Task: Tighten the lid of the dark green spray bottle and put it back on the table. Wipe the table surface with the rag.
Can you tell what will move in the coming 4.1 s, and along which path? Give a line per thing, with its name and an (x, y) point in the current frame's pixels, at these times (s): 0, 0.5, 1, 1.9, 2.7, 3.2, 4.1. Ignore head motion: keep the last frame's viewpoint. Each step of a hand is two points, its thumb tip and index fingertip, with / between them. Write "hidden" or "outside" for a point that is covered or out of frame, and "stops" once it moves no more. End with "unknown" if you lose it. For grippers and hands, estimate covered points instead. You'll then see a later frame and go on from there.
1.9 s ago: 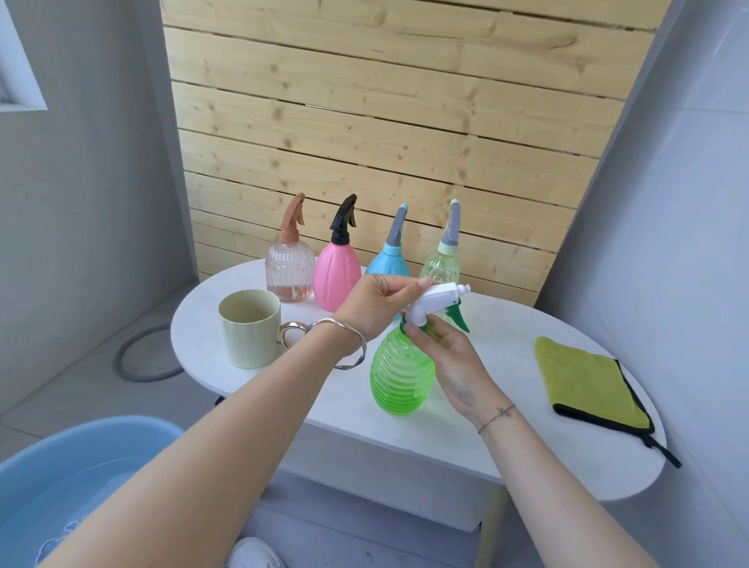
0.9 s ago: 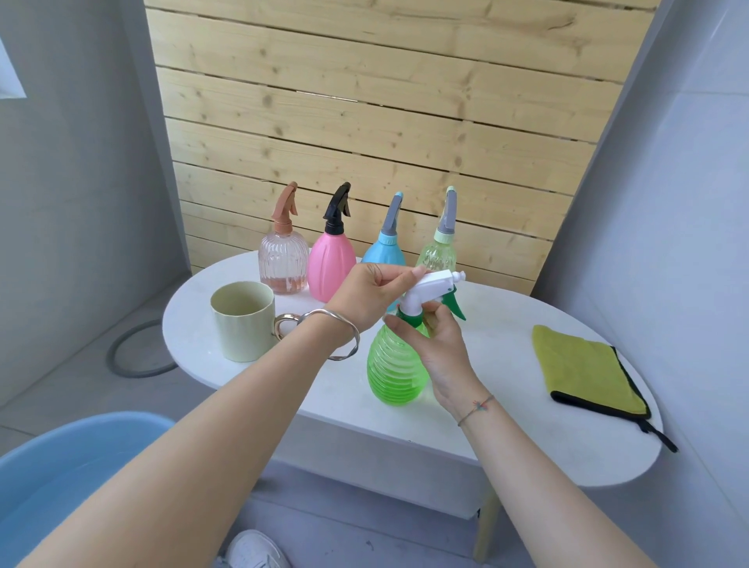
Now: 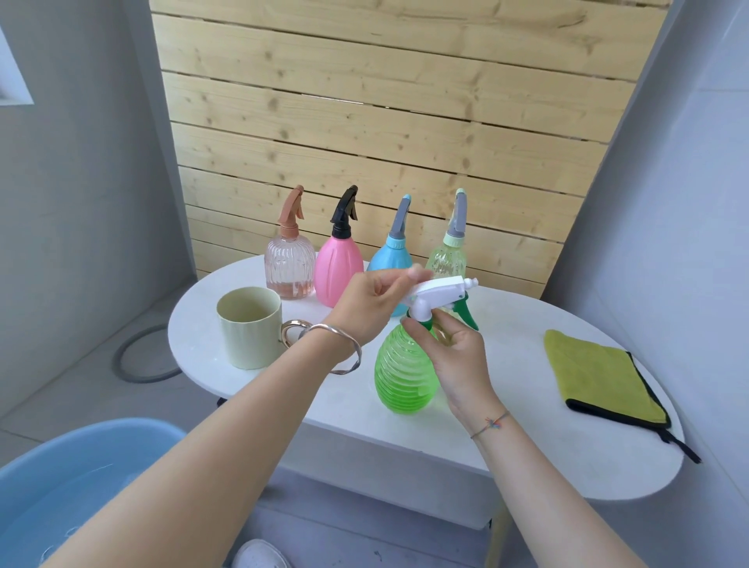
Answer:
dark green ribbed spray bottle with white trigger head: (407, 363) (423, 361) (425, 354) (506, 290) (489, 300) stops
yellow-green rag with black trim: (604, 379) (604, 379) (604, 379) (604, 379) (604, 379) (604, 379) (585, 408)
left hand: (413, 267)/(431, 273) (440, 380)/(439, 321) (459, 375)/(428, 330) (468, 280)/(440, 247) (474, 285)/(432, 245) (512, 322)/(471, 268) (566, 405)/(557, 372)
right hand: (402, 319)/(406, 302) (424, 325)/(416, 310) (418, 323)/(425, 305) (511, 265)/(513, 245) (494, 276)/(494, 256) (589, 331)/(584, 315) (586, 392)/(585, 367)

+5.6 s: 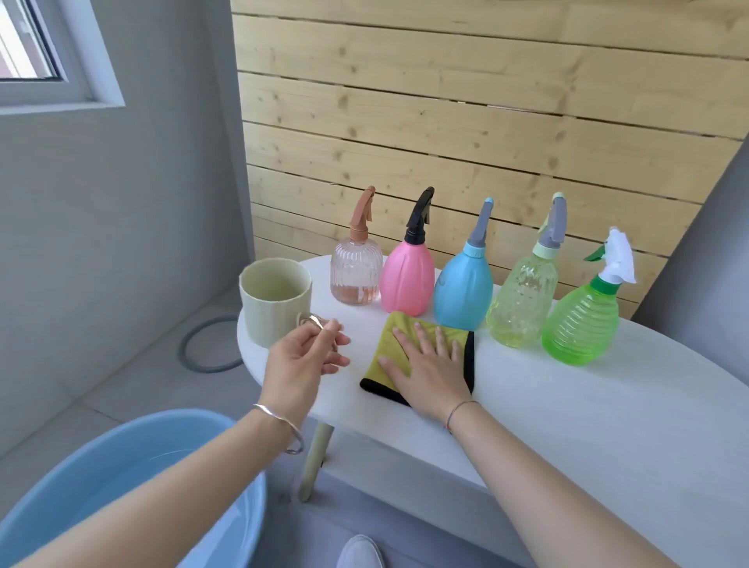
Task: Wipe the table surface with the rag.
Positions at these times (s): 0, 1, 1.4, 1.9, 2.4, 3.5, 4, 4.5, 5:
yellow-green rag with black trim: (419, 361) (275, 312) (302, 339) (412, 374) (418, 375) (438, 420) (557, 448) (709, 474) (728, 435)
pale green mug with metal ring handle: (276, 301) (142, 318) (193, 290) (292, 298) (302, 302) (299, 303) (299, 303) (299, 303) hidden
left hand: (332, 321)/(342, 336) (170, 330)/(188, 337) (220, 304)/(239, 310) (328, 309)/(342, 317) (350, 309)/(361, 317) (430, 404)/(423, 352) (546, 423)/(525, 377) (689, 445)/(663, 397) (699, 410)/(673, 370)
right hand: (383, 356)/(397, 324) (248, 307)/(260, 287) (275, 345)/(282, 312) (387, 383)/(388, 340) (389, 382)/(391, 342) (438, 393)/(440, 359) (554, 418)/(547, 382) (716, 448)/(697, 411) (730, 409)/(718, 380)

